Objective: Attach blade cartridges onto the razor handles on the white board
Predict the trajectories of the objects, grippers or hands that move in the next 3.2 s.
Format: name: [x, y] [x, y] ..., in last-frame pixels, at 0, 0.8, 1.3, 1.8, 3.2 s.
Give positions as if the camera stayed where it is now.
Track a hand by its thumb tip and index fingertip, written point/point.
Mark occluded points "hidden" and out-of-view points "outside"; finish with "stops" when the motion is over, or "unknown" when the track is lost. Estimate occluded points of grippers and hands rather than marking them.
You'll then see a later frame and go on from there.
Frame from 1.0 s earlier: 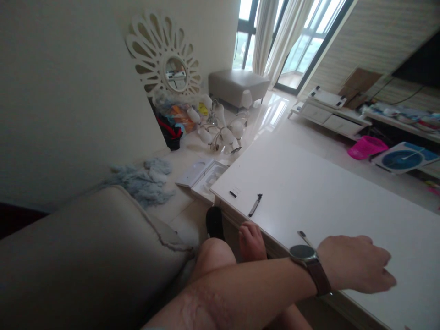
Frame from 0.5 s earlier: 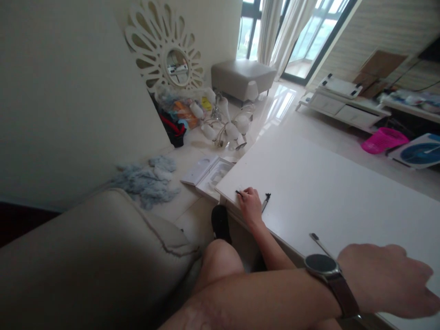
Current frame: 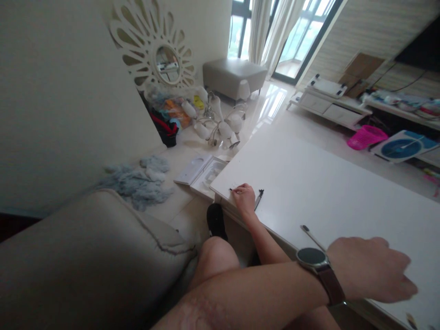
small black blade cartridge: [232, 190] [250, 198] [259, 198] hidden [362, 207]
black and silver razor handle: [258, 200] [257, 193] [267, 194] [367, 240] [359, 216]
left hand: [418, 281]/[399, 274] [423, 284]/[405, 279] [421, 281]/[407, 276] [374, 220]/[385, 217] [365, 210]/[354, 212]
right hand: [236, 191]/[231, 192] [254, 199]/[251, 200] [263, 202]/[258, 204] [367, 221]/[361, 224] [365, 209]/[358, 210]

